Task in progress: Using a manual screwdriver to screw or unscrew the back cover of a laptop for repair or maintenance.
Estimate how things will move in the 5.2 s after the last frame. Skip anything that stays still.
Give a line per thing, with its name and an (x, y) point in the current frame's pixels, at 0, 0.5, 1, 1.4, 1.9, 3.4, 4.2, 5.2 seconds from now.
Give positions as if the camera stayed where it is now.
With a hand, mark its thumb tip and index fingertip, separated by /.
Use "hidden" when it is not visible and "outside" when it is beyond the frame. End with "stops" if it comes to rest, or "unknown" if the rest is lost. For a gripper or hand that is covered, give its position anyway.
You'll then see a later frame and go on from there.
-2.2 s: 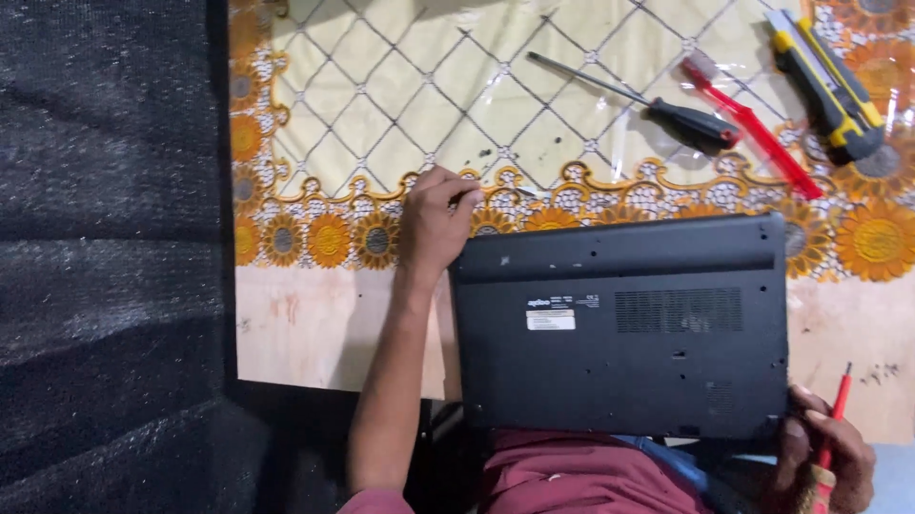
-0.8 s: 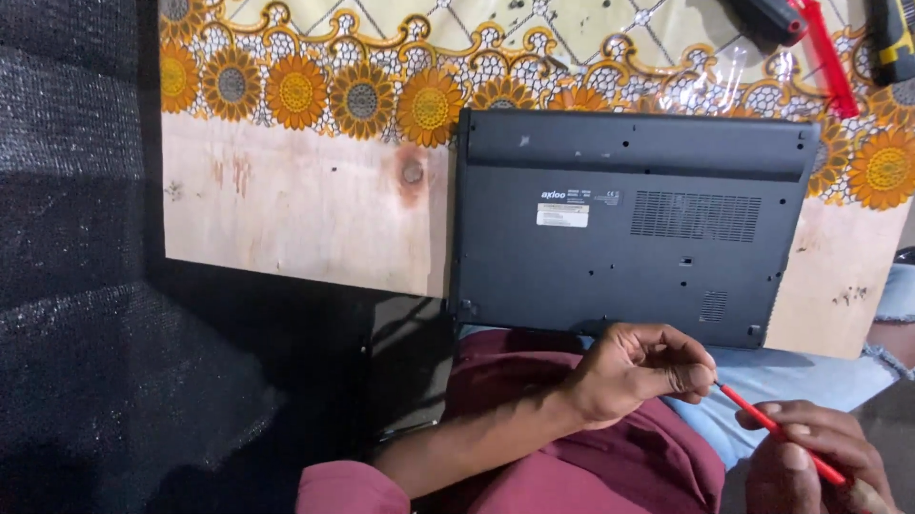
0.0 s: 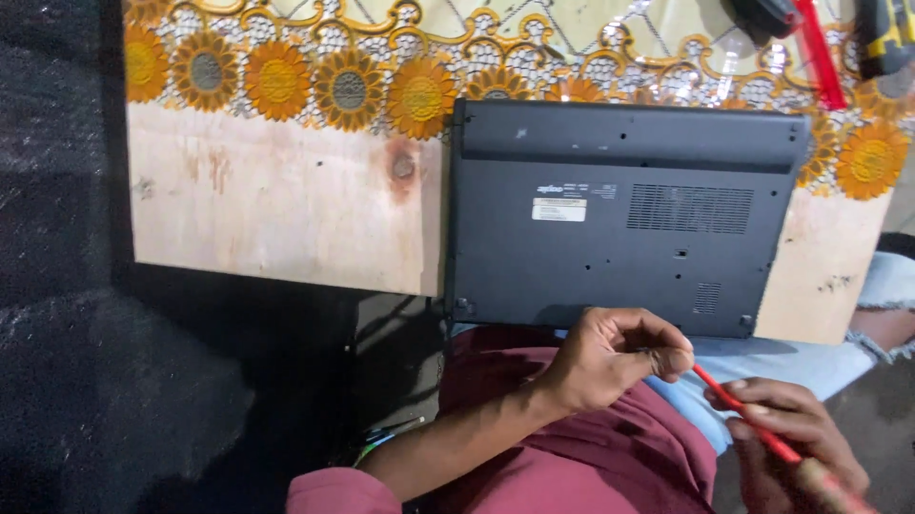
red screwdriver with tan grip: (808, 471) (805, 493) (823, 497) (832, 495) (853, 500) (842, 481) (844, 475) (912, 498)
left hand: (678, 366)/(680, 353) (693, 378)/(692, 362) (701, 390)/(701, 378) (714, 380)/(716, 375) (738, 379)/(741, 377) (724, 380)/(730, 376) (750, 423)/(760, 416) outside
right hand: (734, 427)/(747, 412) (732, 451)/(740, 436) (741, 445)/(761, 438) (753, 442)/(776, 438) (778, 446)/(804, 442) (769, 429)/(796, 424) (776, 422)/(797, 414) (805, 420)/(848, 398)

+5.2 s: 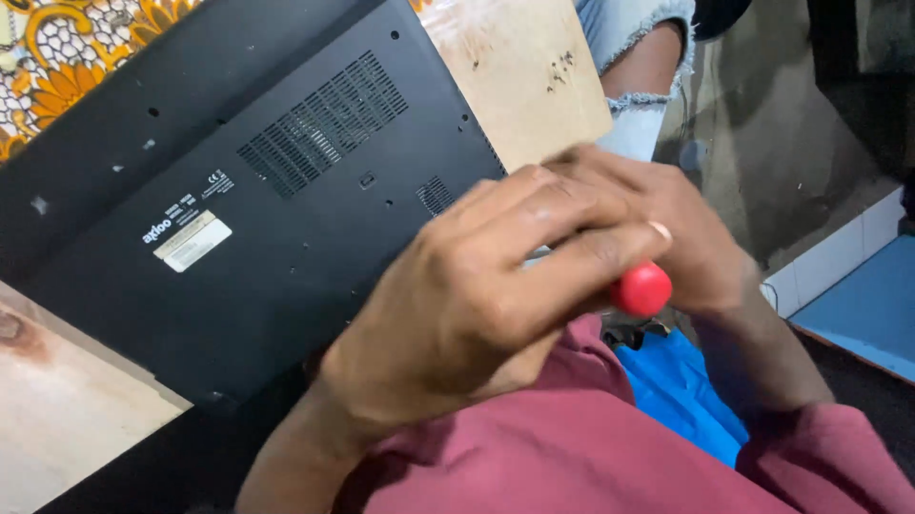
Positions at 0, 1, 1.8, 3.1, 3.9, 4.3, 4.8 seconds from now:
red screwdriver with tan grip: (636, 286) (575, 236) (583, 248) (578, 240) (587, 240) (831, 226) (538, 202)
black laptop: (236, 186) (236, 186) (236, 186) (236, 186) (236, 186) (236, 186) (266, 191)
left hand: (615, 282)/(661, 238) (456, 230)/(496, 145) (458, 219)/(501, 144) (458, 224)/(499, 148) (457, 224)/(501, 150) (448, 262)/(447, 162) (265, 395)/(146, 393)
right hand: (561, 246)/(568, 201) (603, 312)/(675, 303) (593, 320)/(661, 317) (576, 279)/(632, 289) (581, 277)/(645, 284) outside (477, 238)/(490, 154)

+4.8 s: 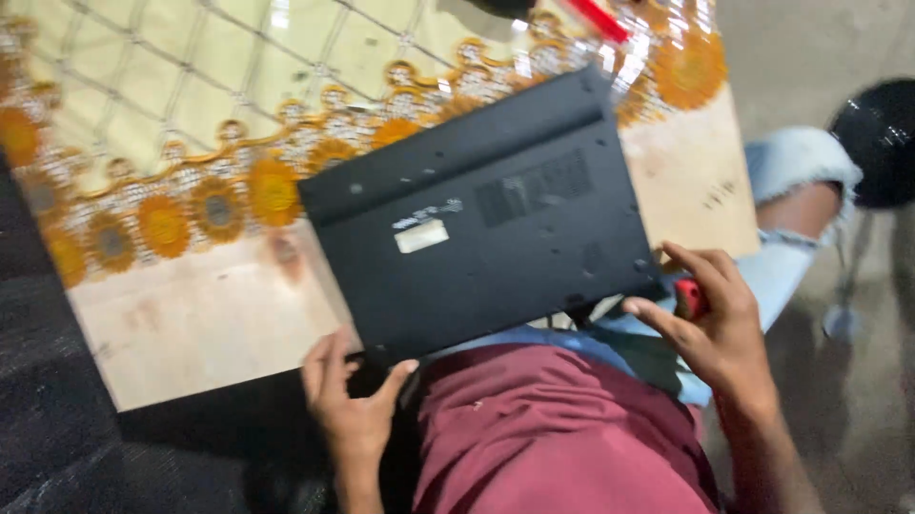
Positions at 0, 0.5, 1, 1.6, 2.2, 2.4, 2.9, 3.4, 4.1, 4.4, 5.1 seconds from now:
red screwdriver with tan grip: (692, 300) (684, 310) (734, 332) (693, 354) (682, 371) (677, 381) (808, 386) (696, 454) (620, 423) (542, 429) (446, 419)
tiny black screw: hidden hidden hidden hidden hidden hidden hidden (427, 435) (411, 421) (410, 403) (370, 375)
left hand: (412, 366)/(346, 327) (409, 358)/(346, 312) (291, 227)/(288, 212) (271, 132)/(267, 108) (264, 133)/(269, 116) (271, 129)/(277, 120) (298, 280)/(308, 272) (417, 443)/(418, 429) (410, 432)/(402, 421) (404, 412)/(402, 397) (398, 398)/(377, 377)
right hand: (627, 311)/(660, 250) (622, 320)/(656, 243) (733, 322)/(724, 250) (696, 355)/(679, 293) (693, 365)/(683, 313) (687, 371)/(680, 321) (835, 418)/(850, 346) (760, 446)/(717, 434) (655, 445)/(687, 392) (566, 461)/(584, 396) (484, 447)/(455, 449)

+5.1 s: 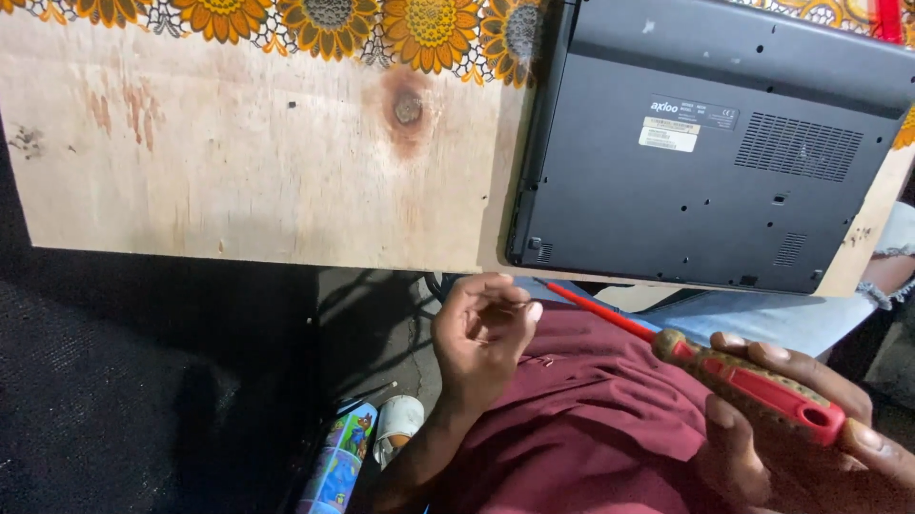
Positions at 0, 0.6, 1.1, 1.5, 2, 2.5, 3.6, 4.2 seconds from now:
red screwdriver with tan grip: (701, 361) (665, 349) (656, 342) (612, 330) (614, 344) (626, 361) (613, 315) (629, 320)
left hand: (530, 314)/(512, 282) (531, 281)/(511, 242) (532, 279)/(512, 242) (534, 274)/(514, 238) (535, 273)/(515, 236) (536, 271)/(514, 235) (537, 265)/(515, 232) (539, 265)/(518, 232)
right hand: (718, 399)/(853, 410) (684, 395)/(715, 325) (667, 378)/(688, 339) (673, 412)/(674, 348) (695, 432)/(661, 361) (700, 464)/(684, 405) (620, 361)/(701, 347) (648, 407)/(709, 369)

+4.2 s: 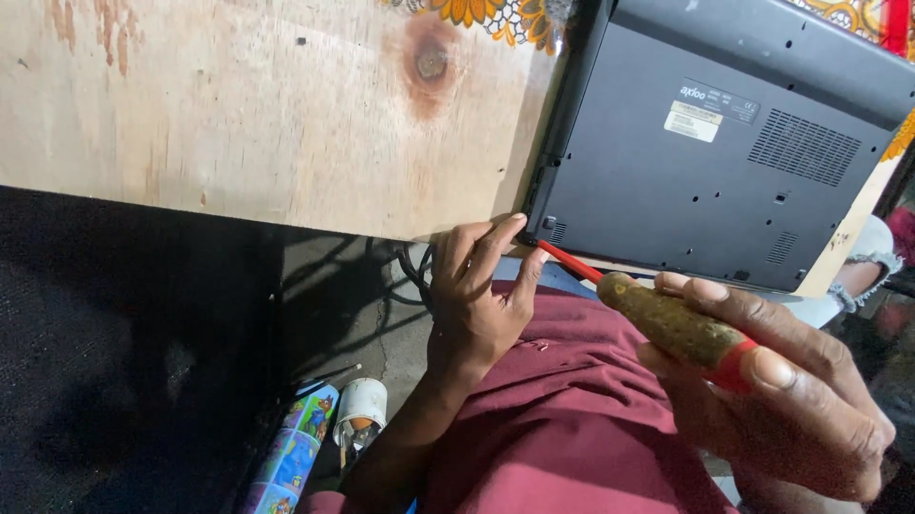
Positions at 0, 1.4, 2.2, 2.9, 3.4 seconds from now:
red screwdriver with tan grip: (648, 307) (671, 319) (676, 325) (677, 315) (671, 313)
left hand: (536, 254)/(521, 218) (530, 255)/(529, 235) stops
right hand: (654, 395)/(744, 352) (794, 341)/(698, 262) (816, 394)/(718, 306) (822, 378)/(732, 298) (812, 368)/(728, 296)

